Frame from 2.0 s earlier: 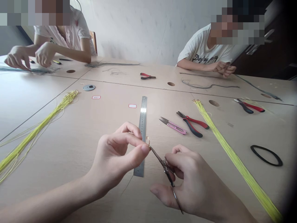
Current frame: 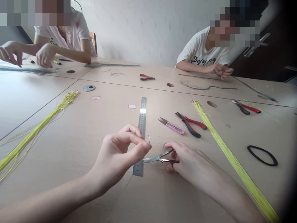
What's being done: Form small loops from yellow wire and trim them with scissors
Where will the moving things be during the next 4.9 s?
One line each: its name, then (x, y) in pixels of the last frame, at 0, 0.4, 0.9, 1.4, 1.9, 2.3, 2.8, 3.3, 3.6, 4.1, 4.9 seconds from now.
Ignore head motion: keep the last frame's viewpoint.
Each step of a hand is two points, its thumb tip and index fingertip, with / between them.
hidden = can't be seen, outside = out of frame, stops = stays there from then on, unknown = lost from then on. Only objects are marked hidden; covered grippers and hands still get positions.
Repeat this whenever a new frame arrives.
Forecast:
metal scissors: (160, 159) (163, 162) (160, 168) (162, 177) (160, 175) stops
yellow wire with small loop: (149, 141) (150, 141) (151, 143) (152, 144) (155, 147) (157, 151) stops
left hand: (150, 143)/(149, 155) (152, 144)/(148, 157) (153, 146)/(150, 158) (153, 146)/(150, 158) (155, 148)/(153, 161) (159, 155)/(156, 168) (160, 156)/(158, 166) (158, 155)/(155, 166) stops
right hand: (174, 165)/(164, 153) (181, 162)/(163, 150) (180, 168)/(164, 158) (185, 176)/(162, 161) (163, 149)/(158, 148) (160, 152)/(157, 160) (164, 152)/(164, 162) (168, 157)/(166, 161) (162, 156)/(160, 160) (168, 157)/(167, 162) (164, 154)/(162, 165)

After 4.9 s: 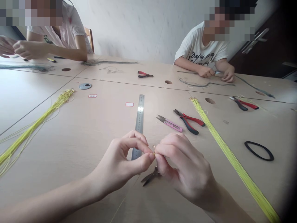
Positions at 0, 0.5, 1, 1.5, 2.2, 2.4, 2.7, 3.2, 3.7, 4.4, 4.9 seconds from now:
metal scissors: (154, 174) (154, 174) (154, 174) (154, 174) (154, 174) (154, 174) (154, 174) (157, 172) (158, 176) (158, 192) (159, 184)
yellow wire with small loop: (154, 150) (153, 148) (153, 149) (152, 145) (151, 145) (153, 146) (152, 147) (140, 132) (136, 140) hidden hidden
left hand: (153, 154)/(152, 165) (153, 154)/(150, 162) (151, 153)/(150, 163) (151, 148)/(153, 154) (153, 148)/(151, 159) (152, 149)/(151, 160) (151, 147)/(150, 160) (140, 133)/(138, 147) (130, 139)/(132, 150) unknown
right hand: (160, 152)/(158, 163) (159, 153)/(156, 158) (157, 151)/(156, 160) (156, 147)/(157, 156) (158, 149)/(156, 154) (156, 149)/(156, 158) (156, 149)/(157, 160) (166, 160)/(164, 166) (172, 165)/(160, 166) (174, 190)/(156, 169) (171, 192)/(167, 177)

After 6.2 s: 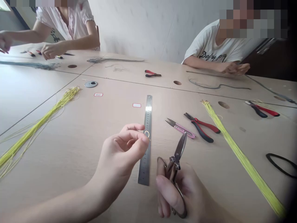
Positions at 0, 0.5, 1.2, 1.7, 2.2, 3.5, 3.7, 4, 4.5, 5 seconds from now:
metal scissors: (175, 162) (161, 177) (159, 176) (160, 176) (160, 175) (161, 176) (161, 177) (161, 177) (160, 171) (160, 159)
yellow wire with small loop: (147, 134) (149, 139) (150, 142) (150, 141) (152, 142) (151, 142) (151, 142) (151, 142) (144, 136) (139, 131)
steel ruler: (147, 133) (147, 133) (147, 133) (147, 133) (147, 133) (147, 133) (147, 133) (147, 133) (147, 133) (154, 125)
left hand: (149, 134)/(149, 147) (149, 140)/(149, 154) (151, 142)/(151, 155) (151, 142)/(150, 155) (152, 144)/(152, 157) (152, 143)/(152, 155) (151, 143)/(151, 156) (152, 143)/(152, 156) (147, 134)/(144, 151) unknown
right hand: (148, 179)/(162, 194) (140, 193)/(159, 193) (134, 190)/(161, 196) (134, 199)/(155, 196) (133, 186)/(159, 195) (135, 190)/(164, 202) (137, 199)/(165, 204) (137, 193)/(165, 202) (146, 184)/(164, 192) (140, 161)/(142, 152)

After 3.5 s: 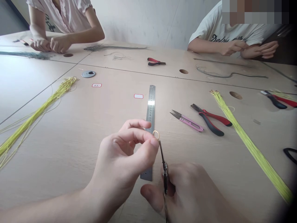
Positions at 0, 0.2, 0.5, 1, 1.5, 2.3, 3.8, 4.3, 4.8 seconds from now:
metal scissors: (165, 172) (166, 173) (165, 173) (165, 166) (164, 154) (157, 78) (163, 150) (170, 156) (183, 159)
yellow wire with small loop: (156, 135) (156, 135) (156, 135) (147, 128) (141, 122) (127, 108) (165, 138) (150, 124) (155, 130)
steel ruler: (150, 128) (150, 128) (150, 128) (150, 128) (159, 115) (163, 71) hidden hidden hidden
left hand: (156, 137)/(157, 151) (156, 137)/(156, 152) (156, 137)/(157, 152) (151, 126)/(147, 145) unknown
right hand: (136, 187)/(169, 200) (138, 196)/(169, 202) (139, 190)/(170, 201) (148, 180)/(170, 190) (142, 155)/(144, 146) (148, 86)/(152, 84) (145, 175)/(152, 168) (153, 174)/(171, 182) (157, 181)/(170, 188)

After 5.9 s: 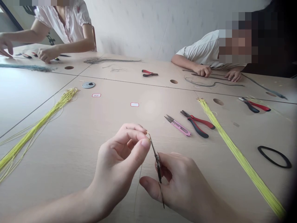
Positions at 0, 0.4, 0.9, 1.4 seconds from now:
right hand: (134, 179)/(164, 179) (135, 177)/(166, 180) (136, 178)/(167, 183) (141, 173)/(168, 188)

